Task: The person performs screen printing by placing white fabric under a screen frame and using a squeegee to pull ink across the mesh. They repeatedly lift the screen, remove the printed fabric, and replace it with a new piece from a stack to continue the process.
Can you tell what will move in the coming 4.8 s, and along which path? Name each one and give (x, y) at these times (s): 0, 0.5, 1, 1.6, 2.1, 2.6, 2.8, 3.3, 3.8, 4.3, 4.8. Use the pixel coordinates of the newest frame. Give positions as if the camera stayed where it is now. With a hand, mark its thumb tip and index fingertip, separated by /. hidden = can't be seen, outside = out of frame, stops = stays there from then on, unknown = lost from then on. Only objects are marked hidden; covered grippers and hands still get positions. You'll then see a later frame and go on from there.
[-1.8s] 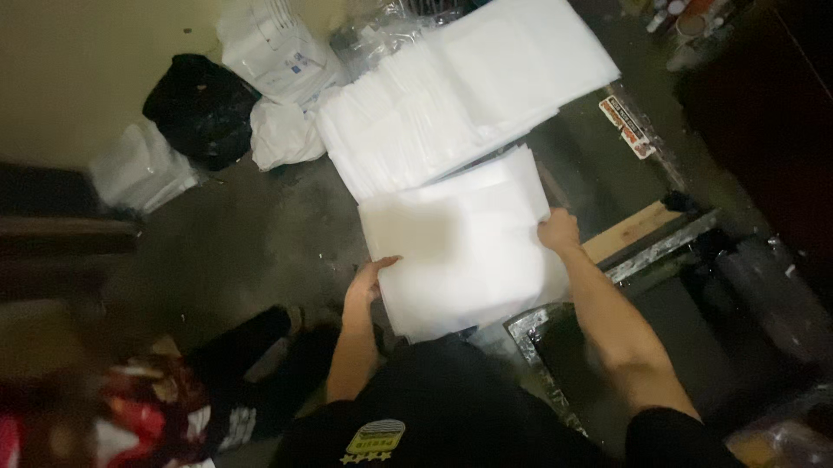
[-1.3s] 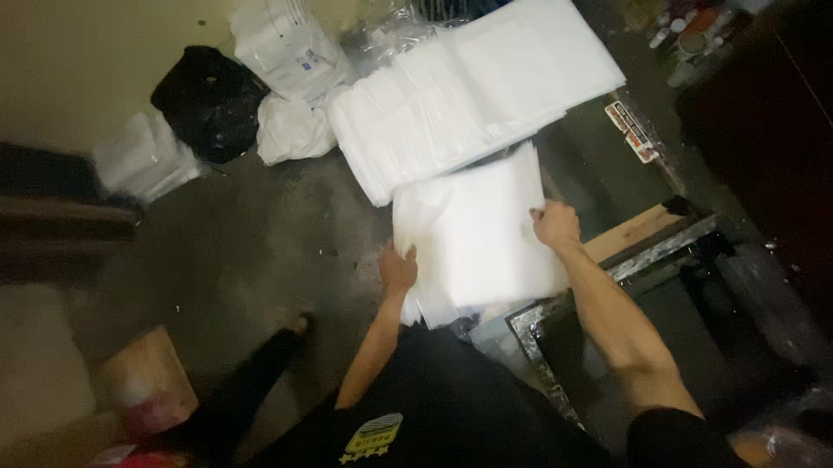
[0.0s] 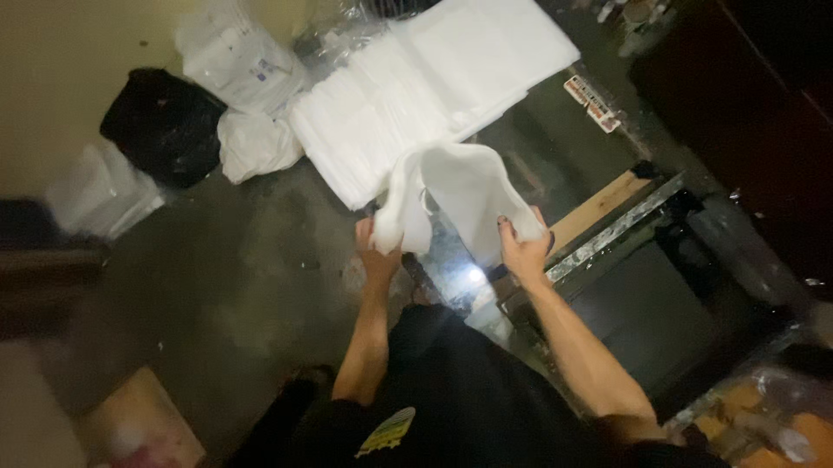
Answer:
stack of white sheets: (453, 182) (459, 185) (468, 182) (452, 165) (446, 171) (451, 185) (446, 195) (453, 195) (463, 213) (563, 312) outside
hinged screen printing frame: (657, 306) (657, 306) (657, 306) (657, 306) (657, 306) (657, 306) (657, 306) (657, 306) (657, 306) (657, 306) (649, 330)
left hand: (407, 225)/(376, 212) (418, 223)/(387, 209) (412, 226)/(406, 211) (406, 206)/(384, 193) (404, 209)/(361, 205) (390, 237)/(382, 225) (389, 239)/(396, 223) (388, 232)/(385, 215) (428, 211)/(422, 192) (517, 325)/(539, 269) outside/(515, 436)
right hand: (497, 220)/(510, 218) (526, 228)/(532, 222) (533, 233)/(538, 220) (526, 221)/(530, 210) (531, 225)/(536, 211) (526, 233)/(528, 225) (518, 241)/(517, 238) (526, 241)/(533, 235) (519, 247)/(533, 232) (514, 378)/(527, 360) (578, 430)/(595, 403)

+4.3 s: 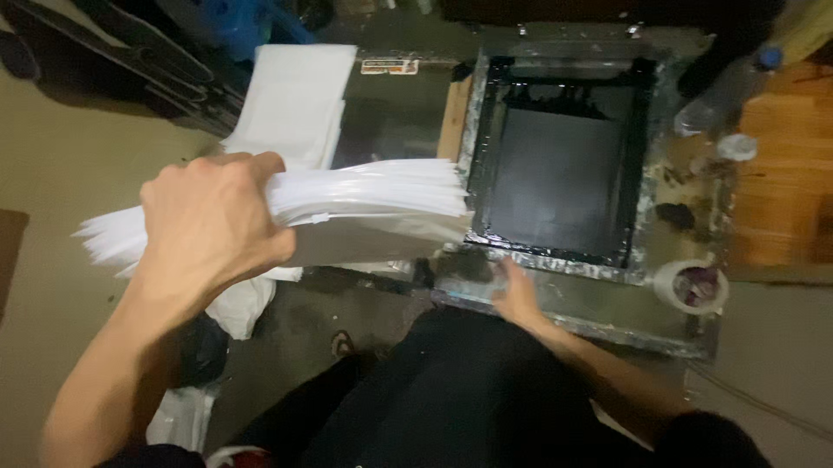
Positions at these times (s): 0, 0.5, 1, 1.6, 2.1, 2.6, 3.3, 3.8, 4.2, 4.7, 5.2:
stack of white sheets: (312, 208) (406, 318) (534, 273) (548, 184) (549, 194) (549, 201) (548, 202) (558, 195) (551, 189) (554, 191) (552, 210)
hinged screen printing frame: (562, 166) (565, 166) (581, 107) (604, 32) (619, 15) (635, 20) stops
left hand: (265, 240)/(269, 197) (351, 348)/(348, 310) (494, 262)/(493, 234) (541, 275)/(552, 253) (536, 283)/(543, 264) (503, 191)/(469, 180) (502, 173)/(480, 186) (501, 171)/(494, 174) (481, 231)/(473, 231) (493, 200)/(487, 203) (505, 145)/(494, 148)
right hand: (494, 290)/(493, 269) (575, 286)/(562, 254) (656, 166)/(683, 103) (684, 70)/outside (691, 50)/outside (648, 163)/(667, 159) (621, 191)/(631, 205) (624, 196)/(634, 199) (618, 268)/(627, 269) (616, 257)/(624, 265) (616, 171)/(635, 180)

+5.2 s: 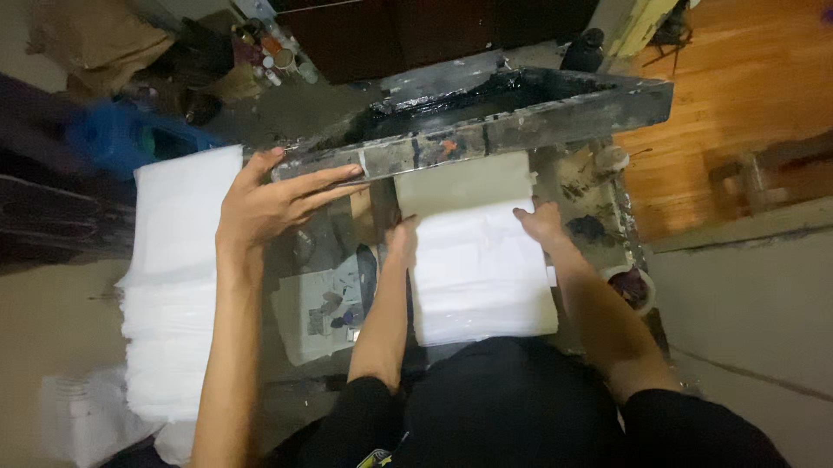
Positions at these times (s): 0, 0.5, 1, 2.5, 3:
stack of white sheets: (475, 250) (472, 244) (471, 248) (487, 322) (487, 322)
hinged screen printing frame: (462, 120) (451, 133) hidden (470, 202) (461, 199)
black squeegee: hidden hidden hidden (452, 91) (473, 234)
left hand: (407, 210)/(400, 212) (406, 287)/(405, 284) (410, 306)/(402, 299) (372, 300)/(384, 314) (371, 295)/(383, 306)
right hand: (514, 208)/(535, 208) (512, 77)/(549, 49) unknown

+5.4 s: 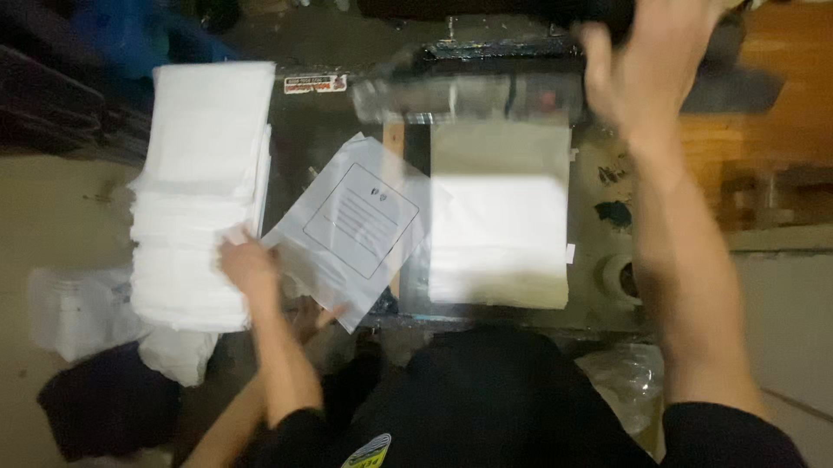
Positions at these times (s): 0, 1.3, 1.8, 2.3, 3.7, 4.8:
hinged screen printing frame: hidden (497, 168) (533, 101) hidden (486, 173) (491, 158)
black squeegee: hidden (507, 211) (573, 30) hidden (502, 227) (530, 214)
printed white sheet: (351, 227) hidden (155, 390) (155, 390) hidden hidden
printed white sheet: hidden hidden (492, 210) (356, 219) hidden hidden
left hand: (283, 260)/(254, 232) (397, 261)/(400, 263) (453, 259)/(441, 235) (290, 247)/(263, 221) (437, 280)/(412, 266) (423, 262)/(393, 250)

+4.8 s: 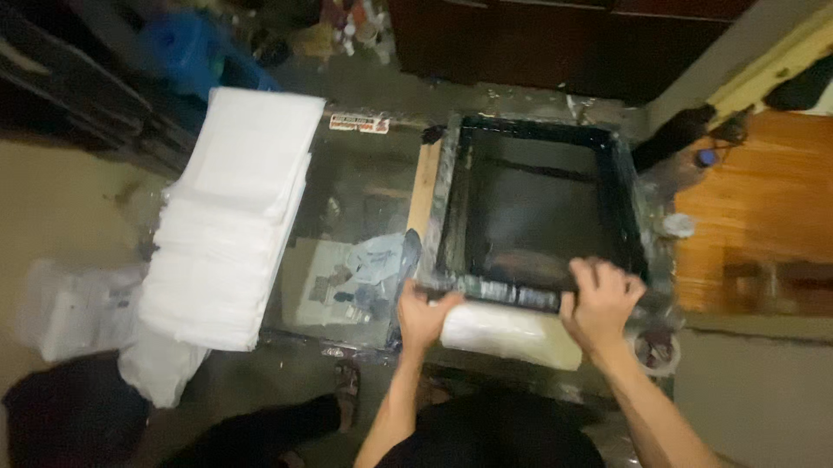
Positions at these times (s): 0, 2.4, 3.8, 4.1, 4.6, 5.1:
hinged screen printing frame: (540, 214) (620, 161) (530, 229) (527, 224) (535, 201) (545, 213)
black squeegee: (573, 273) (719, 136) (550, 208) (540, 279) (547, 177) (571, 279)
printed white sheet: hidden (465, 281) hidden (165, 437) stops
left hand: (461, 305)/(429, 289) (546, 333)/(536, 344) (464, 325)/(452, 305) (467, 322)/(444, 305) (456, 304)/(433, 293) (467, 293)/(446, 279)
right hand: (567, 296)/(574, 270) (671, 131)/(691, 108) (537, 227)/(532, 193) (537, 309)/(536, 274) (544, 187)/(540, 165) (577, 297)/(581, 272)

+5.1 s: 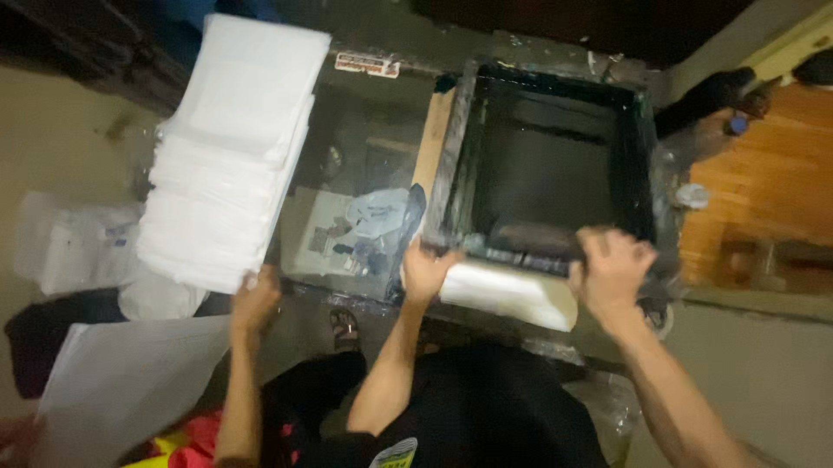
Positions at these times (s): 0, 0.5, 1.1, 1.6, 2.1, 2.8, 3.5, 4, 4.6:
hinged screen printing frame: (553, 175) (586, 40) (563, 109) (522, 181) (520, 148) (563, 89) (568, 126) (525, 166) (510, 169)
black squeegee: (573, 244) (598, 195) (639, 118) (531, 252) (548, 136) (671, 70) (631, 149) (556, 86) (520, 245)
printed white sheet: hidden (535, 195) (308, 230) hidden hidden hidden hidden hidden hidden
printed white sheet: hidden hidden hidden hidden hidden (523, 214) (315, 196) stops
left hand: (467, 253)/(446, 238) (493, 249)/(478, 245) (378, 232)/(362, 213) (447, 270)/(421, 259) (448, 248)/(418, 215) (472, 263)/(462, 243) (397, 246)/(391, 234) (457, 263)/(439, 234) (452, 269)/(426, 242)
right hand: (576, 263)/(583, 238) (738, 50)/outside (638, 181)/(660, 153) (520, 267)/(527, 236) (536, 166)/(543, 132) (667, 113)/(697, 57) (636, 177)/(651, 154) (553, 102)/(552, 79) (519, 271)/(519, 239)

